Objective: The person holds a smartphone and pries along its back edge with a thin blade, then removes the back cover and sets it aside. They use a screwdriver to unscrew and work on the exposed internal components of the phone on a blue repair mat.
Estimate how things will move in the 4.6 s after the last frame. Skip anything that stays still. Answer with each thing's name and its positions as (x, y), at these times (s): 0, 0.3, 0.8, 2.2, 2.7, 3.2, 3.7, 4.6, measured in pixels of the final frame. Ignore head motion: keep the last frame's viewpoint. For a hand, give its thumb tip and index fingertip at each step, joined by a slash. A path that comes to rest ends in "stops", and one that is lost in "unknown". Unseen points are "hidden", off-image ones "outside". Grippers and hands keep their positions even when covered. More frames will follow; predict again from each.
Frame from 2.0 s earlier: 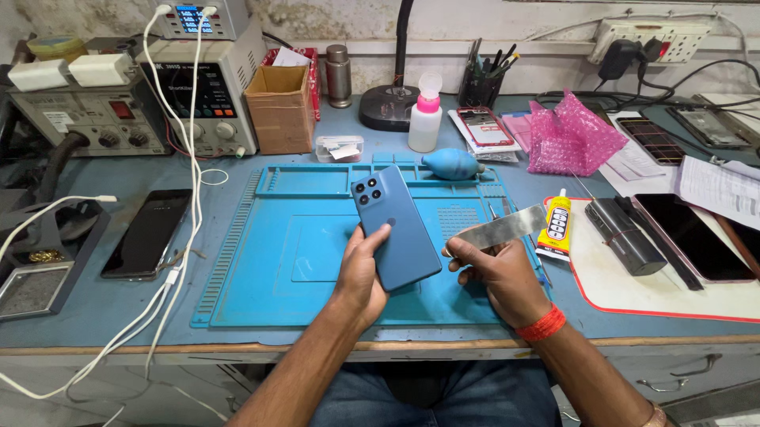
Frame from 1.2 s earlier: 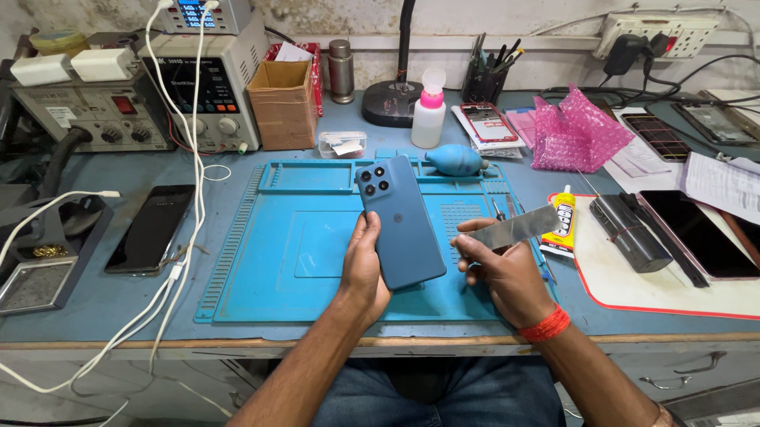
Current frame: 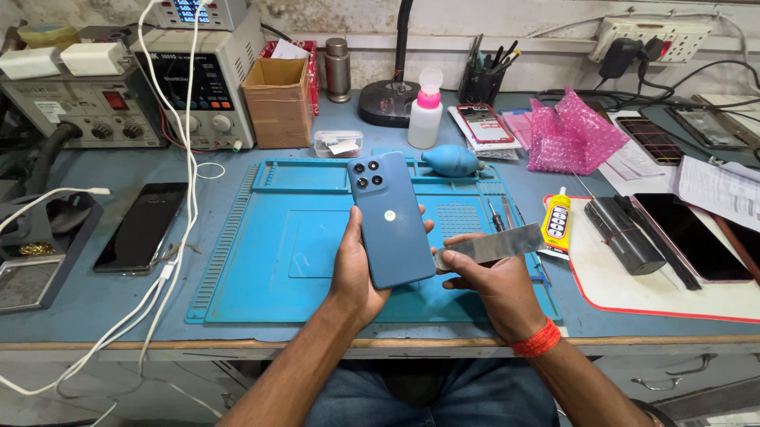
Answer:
blue smartphone: (391, 219) (390, 219) (392, 222) (378, 221) (373, 223) (402, 207) (408, 227) (403, 235)
blue phone back cover: (391, 219) (390, 219) (392, 222) (378, 221) (373, 223) (402, 207) (408, 227) (403, 235)
thin metal pry blade: (490, 247) (488, 247) (483, 255) (482, 254) (481, 266) (512, 248) (516, 220) (503, 223)
left hand: (351, 208)/(404, 198) (349, 206)/(404, 198) (358, 213)/(407, 206) (336, 216)/(392, 197) (330, 224)/(384, 197) (368, 203)/(384, 180) (375, 187)/(356, 150) (344, 147)/(351, 138)
right hand: (451, 254)/(445, 245) (448, 256)/(444, 245) (442, 261)/(439, 251) (443, 257)/(440, 251) (439, 262)/(437, 251) (450, 246)/(449, 226) (454, 244)/(453, 225) (448, 251)/(446, 233)

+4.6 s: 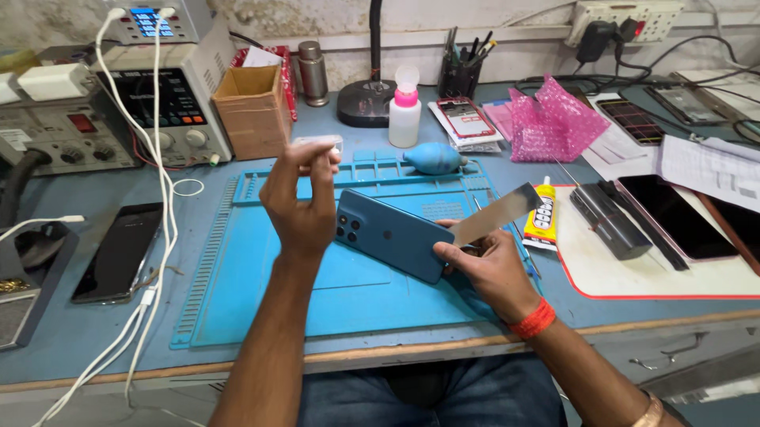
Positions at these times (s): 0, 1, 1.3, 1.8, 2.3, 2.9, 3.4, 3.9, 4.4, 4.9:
blue smartphone: (393, 236) (393, 249) (393, 249) (389, 252) (389, 250) (389, 249) (389, 250) (388, 249) (380, 228) (394, 220)
blue phone back cover: (393, 236) (393, 249) (393, 249) (389, 252) (389, 250) (389, 249) (389, 250) (388, 249) (380, 228) (394, 220)
thin metal pry blade: (492, 216) (488, 191) (489, 190) (488, 198) (492, 203) (493, 210) (485, 222) (479, 228) (481, 187) (485, 151)
left hand: (324, 153)/(330, 144) (405, 276)/(421, 215) (407, 285)/(417, 214) (404, 287)/(413, 220) (406, 286)/(415, 219) (408, 285)/(422, 217) (411, 286)/(416, 218) (412, 283)/(413, 219) (414, 257)/(397, 172) (427, 227)/(356, 171)
right hand: (439, 249)/(436, 230) (453, 231)/(451, 216) (465, 215)/(458, 220) (463, 222)/(460, 224) (460, 226)/(456, 227) (461, 234)/(456, 234) (456, 250)/(457, 258) (452, 260)/(456, 266) (452, 224)/(448, 220) (442, 187)/(439, 181)

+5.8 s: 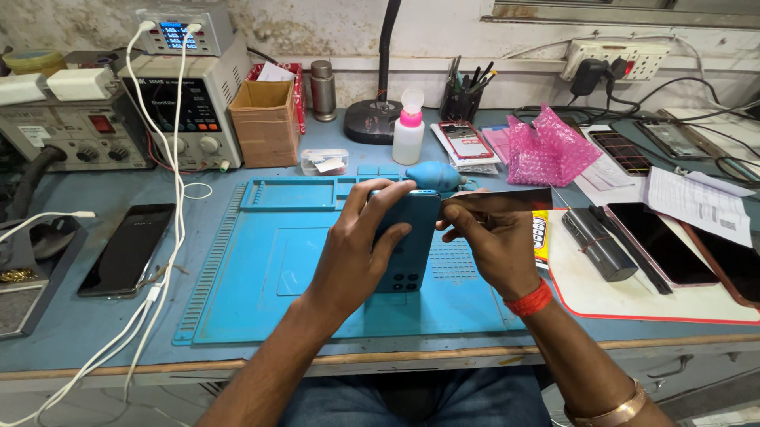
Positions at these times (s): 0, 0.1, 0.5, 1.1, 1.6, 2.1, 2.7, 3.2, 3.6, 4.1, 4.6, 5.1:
blue smartphone: (401, 241) (401, 240) (399, 242) (395, 241) (379, 233) (377, 231) (384, 235) (387, 231) (387, 232) (375, 230) (366, 233) (361, 231)
blue phone back cover: (401, 241) (401, 240) (399, 245) (396, 246) (382, 236) (381, 231) (387, 235) (393, 230) (393, 232) (388, 220) (388, 221) (371, 223)
thin metal pry blade: (496, 202) (496, 201) (493, 202) (536, 161) (457, 221) hidden hidden hidden hidden hidden hidden hidden
left hand: (406, 228)/(409, 188) (408, 227)/(413, 192) (404, 228)/(413, 193) (402, 229)/(383, 203) (387, 212)/(368, 197) (384, 236)/(377, 189) (404, 246)/(398, 193) (404, 244)/(391, 188) (404, 243)/(389, 196) (387, 240)/(369, 188) (371, 240)/(357, 176) (378, 261)/(357, 196)
right hand: (450, 211)/(442, 206) (450, 210)/(443, 205) (447, 213)/(442, 202) (493, 172)/(479, 173) (461, 229)/(470, 199) (372, 231)/(384, 172) (388, 213)/(393, 187) (397, 197)/(394, 211) (402, 204)/(402, 214) (409, 196)/(409, 214) (418, 186)/(412, 201) (405, 202)/(394, 213)

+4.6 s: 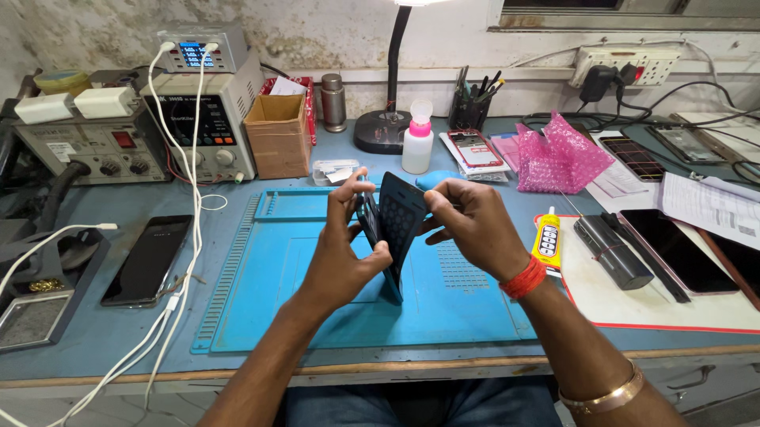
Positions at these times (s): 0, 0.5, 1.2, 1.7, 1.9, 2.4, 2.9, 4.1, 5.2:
blue smartphone: (378, 242) (372, 240) (365, 237) (370, 231) (377, 229) (361, 232) (359, 228) (355, 227) (373, 236)
blue phone back cover: (399, 230) (382, 232) (378, 228) (381, 221) (387, 220) (369, 225) (378, 226) (391, 211) (438, 183)
left hand: (382, 249)/(368, 186) (389, 270)/(367, 206) (387, 256)/(369, 206) (399, 265)/(368, 204) (404, 270)/(366, 197) (383, 258)/(353, 204) (383, 255)/(354, 201) (381, 255)/(365, 206) (373, 247)/(384, 226)
right hand: (428, 195)/(422, 210) (415, 211)/(405, 222) (399, 262)/(397, 259) (402, 255)/(400, 257) (402, 252)/(397, 255) (391, 281)/(389, 265) (408, 254)/(411, 264) (431, 237)/(426, 251) (480, 223)/(470, 225)

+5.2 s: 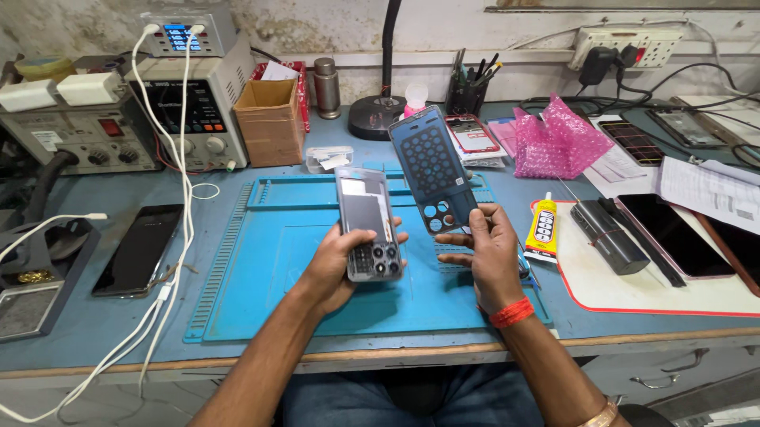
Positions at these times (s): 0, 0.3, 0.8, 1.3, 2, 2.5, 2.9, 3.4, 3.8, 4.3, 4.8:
blue smartphone: (368, 224) (393, 251) (415, 270) (414, 275) (414, 275) (414, 275) (414, 275) (414, 275) (414, 275) (419, 271) (420, 272)
blue phone back cover: (433, 170) (462, 157) (455, 155) (422, 177) (405, 181) (292, 192) (297, 200) stops
black precision screwdriver: (502, 245) (502, 245) (502, 245) (502, 245) (502, 245) (502, 245) (502, 245) (502, 245) (502, 245) (497, 235) (487, 209)
left hand: (369, 235)/(379, 214) (390, 263)/(396, 228) (403, 273)/(426, 239) (380, 199)/(397, 194) (400, 223)/(400, 204) (268, 191)/(277, 173) (278, 190)/(289, 178) (272, 177)/(259, 162) (362, 284)/(360, 218) (375, 311)/(368, 247) (378, 313)/(369, 240)
right hand: (476, 209)/(466, 212) (498, 207)/(491, 204) (492, 208)/(492, 191) (448, 236)/(451, 217) (433, 243)/(435, 220) (457, 233)/(452, 221) (463, 234)/(455, 226) (537, 196)/(529, 190) (510, 244)/(517, 240) (518, 239)/(532, 239) (540, 206)/(538, 199)

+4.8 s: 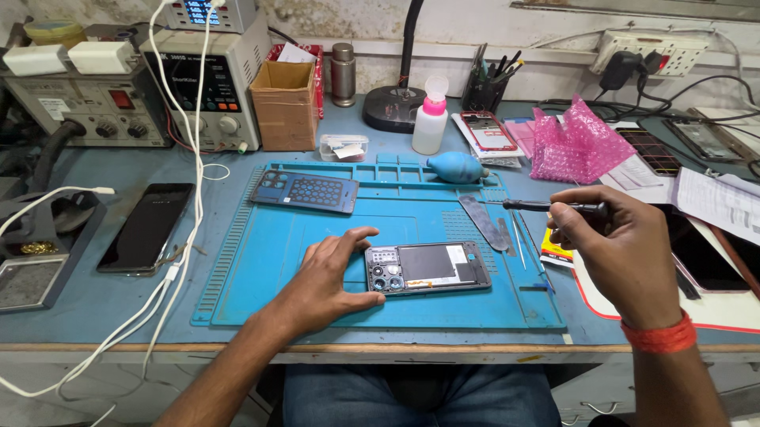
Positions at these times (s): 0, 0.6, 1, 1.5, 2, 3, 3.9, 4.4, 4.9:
black precision screwdriver: (552, 208) (493, 237) (421, 251) (414, 249) (414, 239) (414, 239) (423, 237) stops
left hand: (383, 307)/(377, 232) (385, 307)/(379, 229) (387, 289)/(389, 214) (376, 306)/(391, 243) (378, 303)/(388, 239) (377, 304)/(388, 221) (378, 303)/(389, 224) stops
right hand: (557, 209)/(554, 203) (502, 227)/(502, 217) (435, 243)/(427, 193) (432, 236)/(424, 184) (406, 246)/(406, 188) (413, 250)/(400, 186) (416, 241)/(412, 190) (417, 246)/(402, 189) (412, 247)/(405, 190)

